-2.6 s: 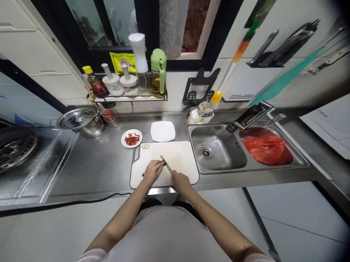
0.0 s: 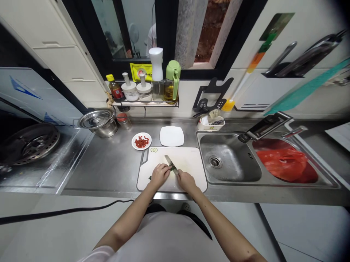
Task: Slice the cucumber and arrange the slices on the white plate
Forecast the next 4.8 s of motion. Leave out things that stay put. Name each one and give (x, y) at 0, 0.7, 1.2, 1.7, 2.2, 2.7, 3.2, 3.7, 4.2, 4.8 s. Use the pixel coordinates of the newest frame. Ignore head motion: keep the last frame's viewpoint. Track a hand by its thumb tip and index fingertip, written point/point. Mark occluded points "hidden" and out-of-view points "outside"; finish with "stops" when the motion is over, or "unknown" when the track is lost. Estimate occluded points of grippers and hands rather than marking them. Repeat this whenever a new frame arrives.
kitchen knife with black handle: (175, 170) (184, 169) (186, 169) (194, 170) (197, 170) (196, 169) (195, 169) (196, 163) (183, 173) (178, 173)
round cucumber slice: hidden (175, 161) (172, 162) (160, 154) (157, 149) stops
left hand: (170, 170)/(172, 167) (168, 169)/(168, 168) (173, 163)/(173, 159) (159, 154)/(159, 154) (154, 150)/(154, 148) (156, 150)/(155, 150) (154, 151)/(152, 147) (157, 165)/(158, 163) (169, 170)/(171, 168) (170, 170)/(172, 168)
right hand: (178, 174)/(178, 174) (185, 172)/(184, 166) (188, 172)/(184, 164) (196, 175)/(194, 167) (199, 175)/(197, 167) (197, 174)/(196, 167) (197, 174)/(196, 167) (196, 164)/(193, 168) (183, 172)/(183, 172) (181, 175)/(180, 176)

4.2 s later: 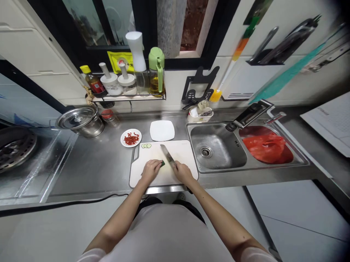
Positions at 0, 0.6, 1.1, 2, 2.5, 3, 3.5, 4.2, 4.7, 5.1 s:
kitchen knife with black handle: (174, 166) (170, 166) (169, 167) (175, 175) (177, 178) (174, 175) (172, 173) (170, 170) (166, 164) (164, 162)
right hand: (174, 165)/(175, 165) (172, 168)/(172, 168) (172, 169)/(172, 169) (178, 178)/(176, 178) (179, 181)/(178, 181) (178, 179)/(176, 178) (175, 176)/(174, 176) (173, 174)/(172, 174) (169, 168)/(168, 167) (167, 165)/(166, 164)

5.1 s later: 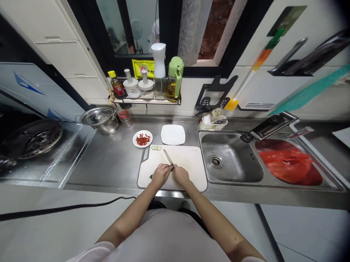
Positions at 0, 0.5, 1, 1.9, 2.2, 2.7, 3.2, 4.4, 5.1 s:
kitchen knife with black handle: (173, 166) (175, 170) (179, 178) (172, 164) (172, 164) (175, 170) (180, 178) (187, 171) (196, 171)
round cucumber slice: hidden hidden hidden hidden hidden hidden hidden (172, 163) (160, 149)
left hand: (170, 169)/(174, 167) (171, 170)/(174, 167) (170, 170)/(173, 167) (170, 169)/(174, 167) (171, 170)/(174, 167) (171, 170)/(174, 167) (171, 170)/(173, 167) (173, 164)/(173, 161) (156, 149)/(158, 147)
right hand: (175, 169)/(174, 169) (178, 175)/(177, 173) (183, 184)/(182, 183) (174, 168)/(173, 168) (175, 168)/(174, 168) (178, 175)/(177, 173) (183, 180)/(181, 181) (190, 173)/(185, 165) (197, 175)/(194, 168)

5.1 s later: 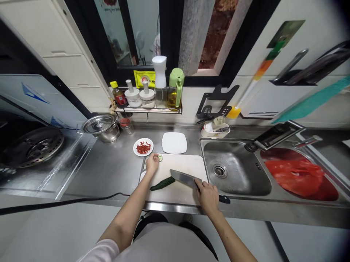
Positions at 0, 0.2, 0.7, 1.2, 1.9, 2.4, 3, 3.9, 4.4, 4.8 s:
kitchen knife with black handle: (197, 183) (197, 181) (196, 181) (197, 182) (194, 182) (185, 183) (178, 184) (179, 186) (183, 194) (182, 192)
left hand: (157, 159)/(158, 156) (157, 157)/(159, 154) (161, 157)/(161, 156) (156, 161)/(156, 159) (171, 186)/(172, 179) (167, 179)/(170, 175) stops
right hand: (199, 187)/(195, 179) (199, 187)/(195, 179) (199, 186)/(195, 179) (199, 186)/(196, 179) (196, 184)/(194, 180) (186, 185)/(186, 186) (181, 186)/(180, 187) (181, 189)/(180, 189) (186, 198)/(184, 198) (185, 197)/(184, 196)

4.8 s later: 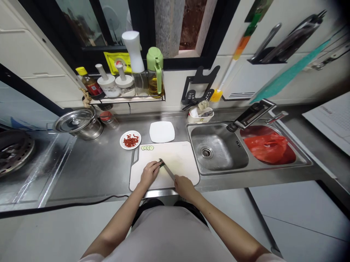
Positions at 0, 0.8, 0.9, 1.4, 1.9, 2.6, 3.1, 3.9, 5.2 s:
kitchen knife with black handle: (173, 177) (168, 172) (168, 171) (167, 171) (166, 168) (170, 174) (168, 171) (164, 164) (171, 176)
right hand: (177, 181)/(175, 180) (172, 176)/(170, 175) (171, 175)/(170, 175) (170, 174)/(169, 174) (169, 172)/(167, 171) (173, 178)/(172, 177) (171, 175)/(170, 174) (166, 168)/(165, 167) (175, 180)/(173, 179)

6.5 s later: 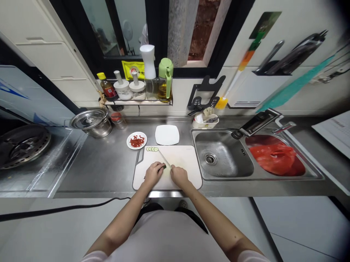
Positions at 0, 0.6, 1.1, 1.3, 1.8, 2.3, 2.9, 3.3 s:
kitchen knife with black handle: (170, 166) (178, 168) (180, 169) (181, 169) (187, 169) (193, 168) stops
round cucumber slice: hidden (166, 160) (164, 163) (165, 163) (162, 158) (158, 151) stops
left hand: (162, 168)/(165, 164) (154, 165)/(155, 162) (164, 165)/(164, 160) (166, 165)/(166, 161) (160, 159)/(161, 159) (156, 151)/(157, 150) stops
right hand: (173, 169)/(173, 170) (181, 171)/(178, 165) (182, 170)/(178, 164) (183, 172)/(179, 164) (189, 172)/(187, 165) (195, 173)/(193, 166) stops

